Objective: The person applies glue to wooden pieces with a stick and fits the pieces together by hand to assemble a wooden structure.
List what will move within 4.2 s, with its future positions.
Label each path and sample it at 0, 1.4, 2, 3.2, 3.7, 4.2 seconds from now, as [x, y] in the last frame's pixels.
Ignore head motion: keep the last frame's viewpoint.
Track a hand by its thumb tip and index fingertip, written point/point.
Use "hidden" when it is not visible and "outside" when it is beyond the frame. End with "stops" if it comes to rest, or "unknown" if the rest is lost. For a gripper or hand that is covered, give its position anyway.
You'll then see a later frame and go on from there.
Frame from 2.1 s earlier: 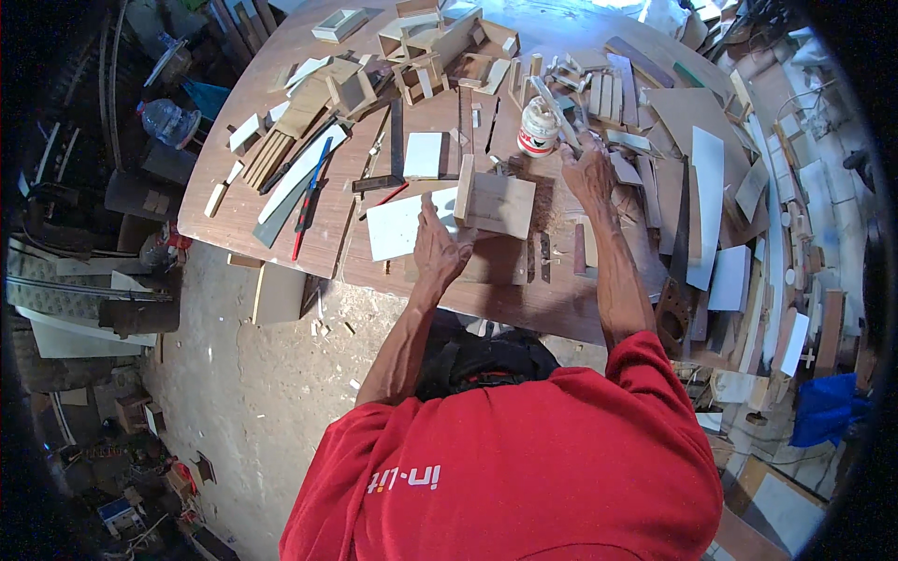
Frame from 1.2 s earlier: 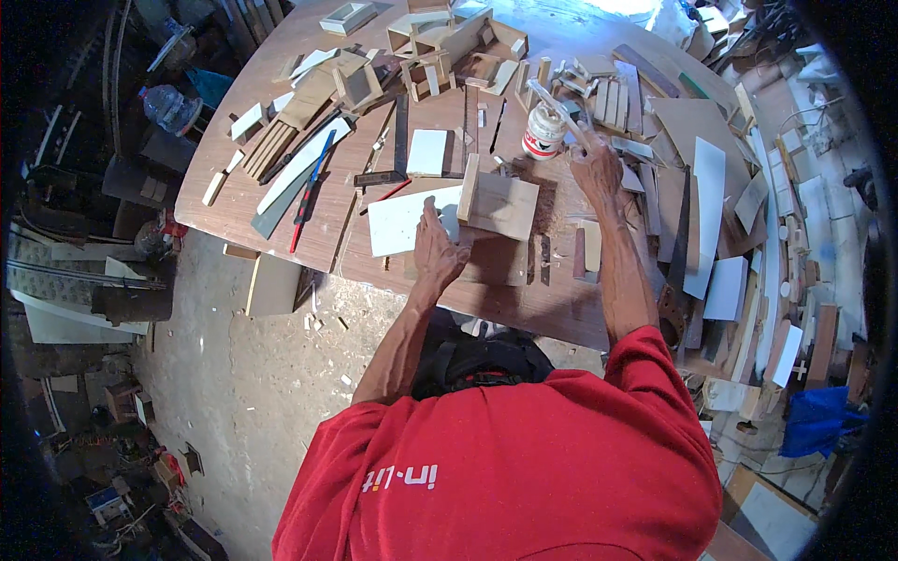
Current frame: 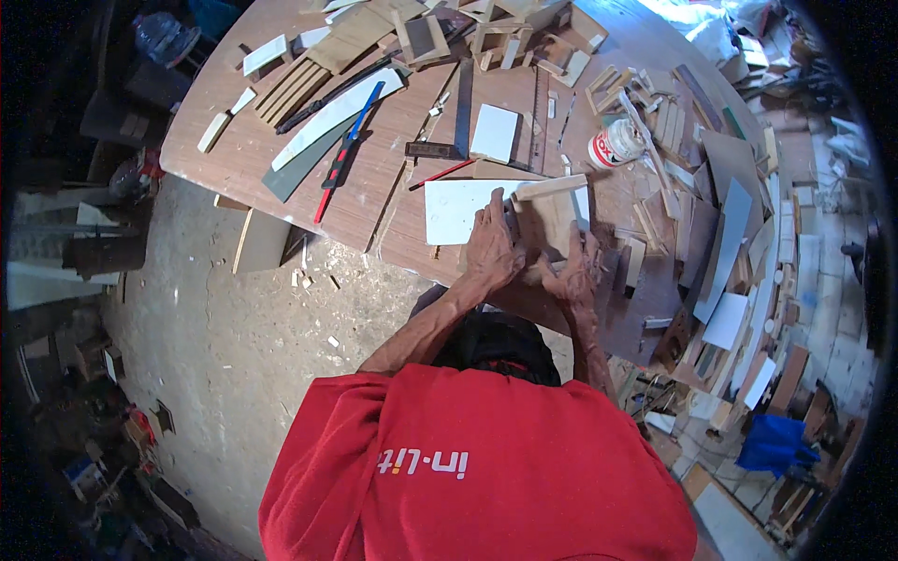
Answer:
L-shaped wooden assembly: [550, 217] [529, 216] [540, 236] [534, 251] [530, 233] [532, 229]
left hand: [521, 245]/[498, 191] [523, 225]/[492, 175] [547, 214]/[528, 189] [529, 244]/[513, 217] [551, 203]/[522, 195] [522, 226]/[506, 168]
right hand: [543, 260]/[575, 224] [530, 259]/[533, 255] [545, 274]/[555, 257] [564, 273]/[574, 252] [562, 251]/[573, 231] [561, 236]/[573, 220]

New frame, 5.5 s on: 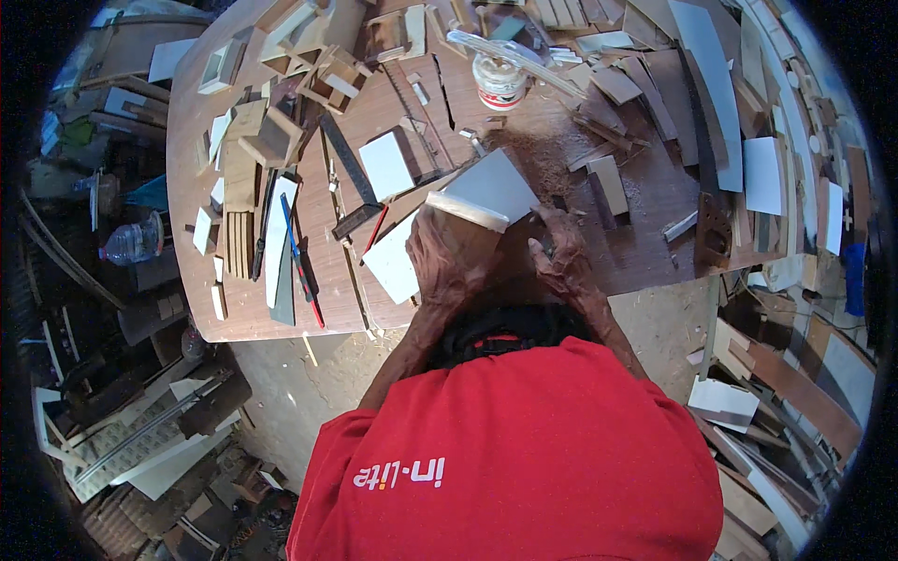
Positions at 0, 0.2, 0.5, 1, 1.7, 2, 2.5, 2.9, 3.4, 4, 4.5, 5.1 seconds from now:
left hand: [489, 251]/[426, 207] [491, 260]/[427, 211] [487, 263]/[427, 206] [495, 255]/[428, 198] [494, 250]/[430, 199] [488, 250]/[434, 200] stops
right hand: [535, 242]/[537, 206] [531, 250]/[527, 213] [527, 258]/[513, 218] [526, 247]/[505, 219] [501, 210]/[467, 189] [504, 234]/[479, 213] [528, 254]/[503, 222] [521, 259]/[496, 223] [511, 246]/[488, 215] [485, 203]/[460, 182] [520, 248]/[496, 227] [525, 255]/[495, 227]

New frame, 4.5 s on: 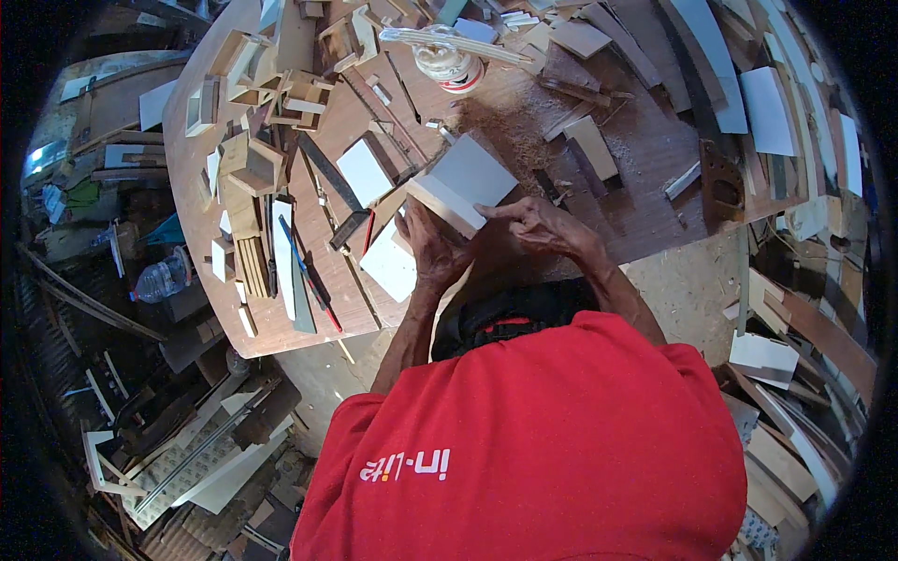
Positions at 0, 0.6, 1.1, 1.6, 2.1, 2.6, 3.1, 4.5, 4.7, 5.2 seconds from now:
left hand: [484, 233]/[417, 190] [484, 233]/[416, 190] [480, 233]/[423, 190] [479, 232]/[417, 193] [484, 230]/[425, 190] [484, 226]/[420, 184] [469, 229]/[402, 191] [473, 229]/[405, 195] [475, 229]/[403, 185] [482, 213]/[397, 182]
right hand: [507, 231]/[482, 212] [516, 236]/[481, 212] [476, 195]/[460, 194] [465, 187]/[449, 182] [500, 206]/[474, 198] [519, 239]/[498, 214] [497, 242]/[514, 179] [502, 210]/[477, 174] [497, 218]/[483, 183] [504, 225]/[477, 194]

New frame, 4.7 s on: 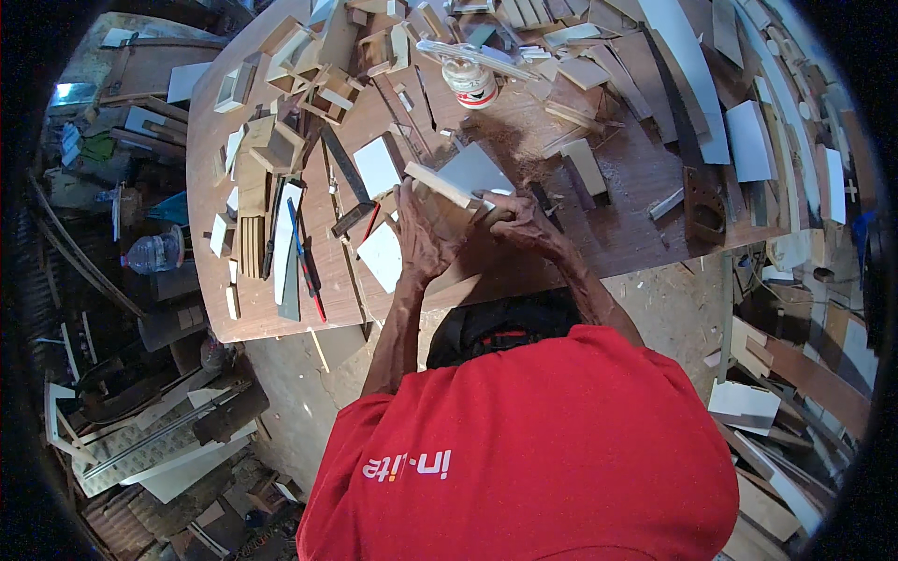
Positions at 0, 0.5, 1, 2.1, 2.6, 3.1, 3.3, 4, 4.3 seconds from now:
right hand: [489, 227]/[480, 195] [496, 233]/[474, 202] [500, 229]/[473, 201] [479, 209]/[458, 192] [469, 205]/[455, 194] [468, 195]/[442, 184] [468, 193]/[446, 185] [510, 219]/[477, 208] [504, 241]/[483, 213]

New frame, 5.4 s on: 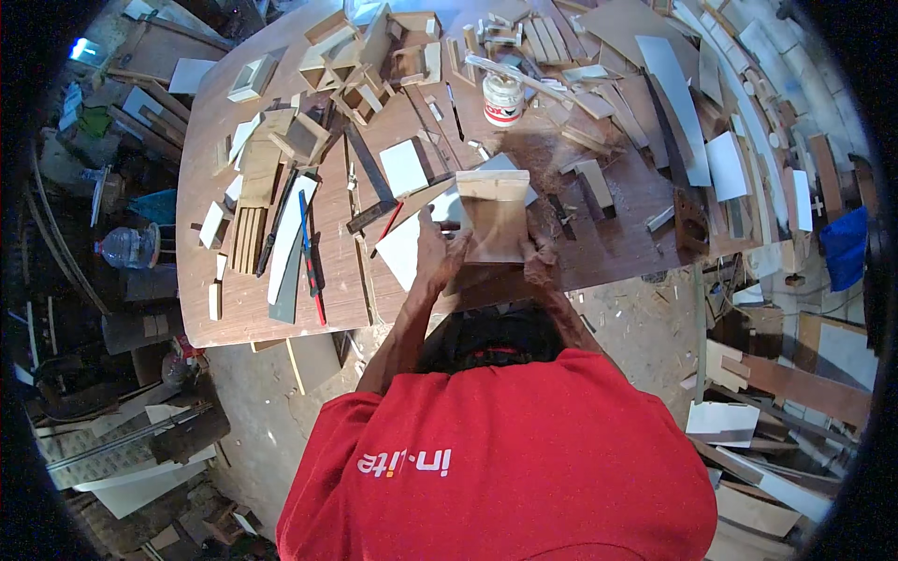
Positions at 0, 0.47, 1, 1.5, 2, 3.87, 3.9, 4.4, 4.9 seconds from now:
L-shaped wooden assembly: [492, 216] [497, 190] [484, 181] [485, 182] [478, 184] [468, 212] stops
left hand: [463, 232]/[428, 208] [481, 221]/[462, 202] [479, 211]/[453, 199] [478, 211]/[456, 199] [470, 209]/[453, 200] [440, 212]/[418, 204] stops
right hand: [515, 243]/[517, 228] [528, 190]/[521, 169] [499, 192]/[498, 165] [504, 191]/[504, 163] [502, 197]/[499, 162] [507, 155]/[505, 150] [511, 152]/[509, 148] [576, 182]/[575, 175] [570, 215]/[573, 209]

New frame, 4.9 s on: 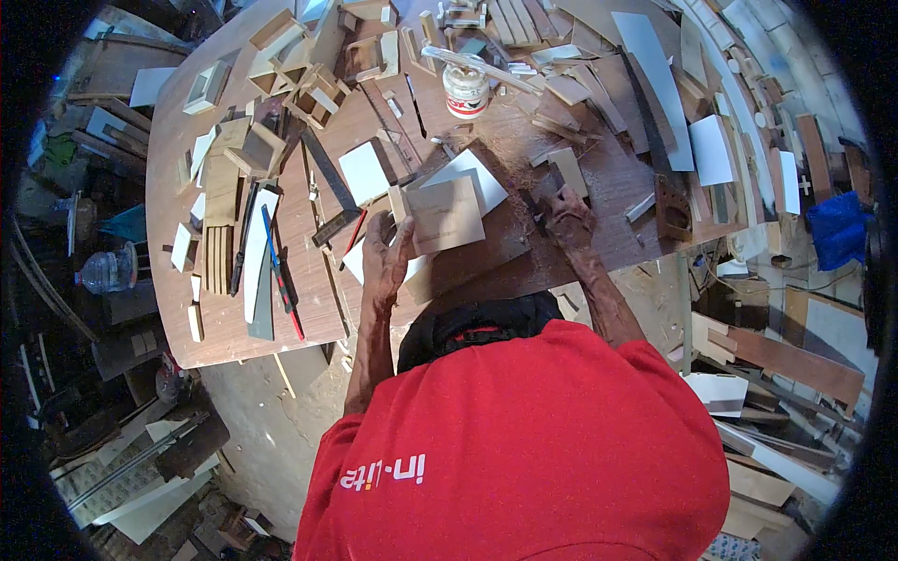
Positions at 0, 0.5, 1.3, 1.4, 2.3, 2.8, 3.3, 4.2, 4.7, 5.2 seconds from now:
thin wood sliver: hidden hidden hidden hidden [536, 192] [526, 189] [520, 184] [504, 193] hidden hidden
left hand: [411, 220]/[387, 213] [405, 221]/[369, 212] [415, 237]/[367, 215] [432, 235]/[387, 212] [521, 191]/[525, 189] [511, 190]/[513, 187] [509, 188]/[513, 185] [499, 194]/[497, 192] [388, 210]/[375, 204] [394, 203]/[399, 203]
right hand: [549, 206]/[552, 199] [542, 204]/[543, 198] [590, 160]/[591, 146] [590, 157]/[591, 145] [562, 190]/[553, 180] [543, 185]/[538, 179] [540, 176]/[538, 171] [519, 191]/[516, 185] [466, 191]/[464, 183] [428, 200]/[427, 189]

